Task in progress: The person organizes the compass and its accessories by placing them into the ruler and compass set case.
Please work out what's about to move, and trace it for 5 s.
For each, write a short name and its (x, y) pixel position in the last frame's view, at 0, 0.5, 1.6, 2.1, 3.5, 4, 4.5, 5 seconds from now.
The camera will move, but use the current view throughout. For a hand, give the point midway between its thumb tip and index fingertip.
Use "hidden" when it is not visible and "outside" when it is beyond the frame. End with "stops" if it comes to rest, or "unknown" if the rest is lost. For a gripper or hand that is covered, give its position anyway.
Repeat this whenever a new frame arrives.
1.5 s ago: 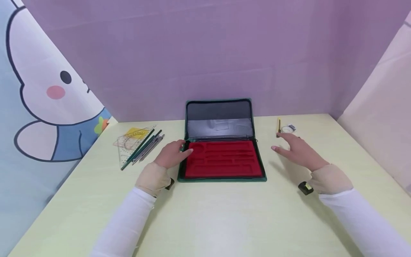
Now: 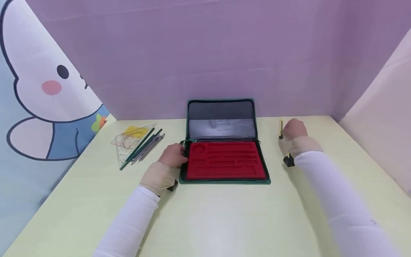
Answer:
yellow utility knife: (281, 128) (281, 125) (272, 123) (266, 125) (251, 131) (239, 139) (235, 144) (232, 147)
right hand: (285, 133) (282, 134) (279, 134) (274, 134) (263, 139) (252, 143) (249, 146) (246, 147)

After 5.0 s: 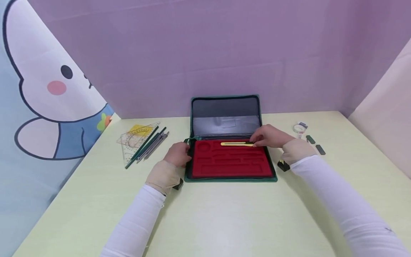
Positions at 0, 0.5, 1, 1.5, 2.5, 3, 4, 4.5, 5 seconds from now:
small silver pencil sharpener: (300, 136) (300, 136) (300, 136) (300, 136) (300, 136) hidden hidden hidden (265, 134)
right hand: (252, 145) (251, 144) (251, 144) (251, 143) (258, 136) (290, 131) (299, 137) (289, 135) (264, 135)

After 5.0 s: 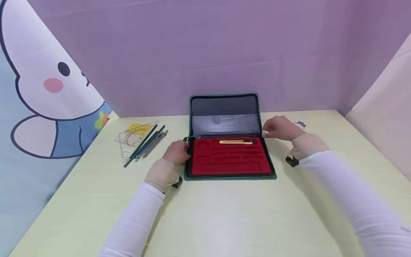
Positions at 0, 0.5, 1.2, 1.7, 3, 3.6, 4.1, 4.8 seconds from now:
small silver pencil sharpener: (264, 133) (242, 135) (222, 140) (216, 142) stops
right hand: (263, 134) (241, 137) (220, 142) (213, 144) (221, 140) (242, 136) (266, 136) (304, 136)

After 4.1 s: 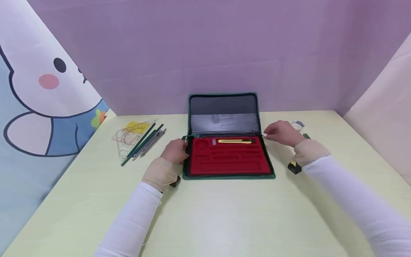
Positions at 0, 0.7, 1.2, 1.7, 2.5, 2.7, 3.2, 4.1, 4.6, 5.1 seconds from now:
black lead refill case: (317, 148) (317, 148) (315, 147) (313, 147) (269, 142) (256, 144) (235, 151) (230, 156) stops
right hand: (264, 136) (303, 136) unknown

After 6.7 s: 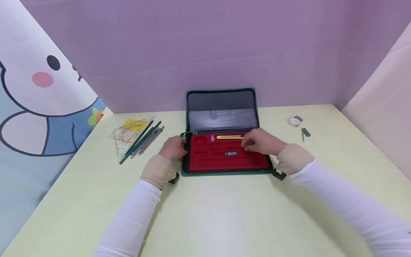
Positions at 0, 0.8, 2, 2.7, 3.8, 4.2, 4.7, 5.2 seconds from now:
green lead refill case: (306, 132) (305, 132) (286, 130) (247, 140) (223, 152) (217, 153) stops
right hand: (243, 149) (305, 130) (288, 132) (249, 142) (223, 154) (217, 156) stops

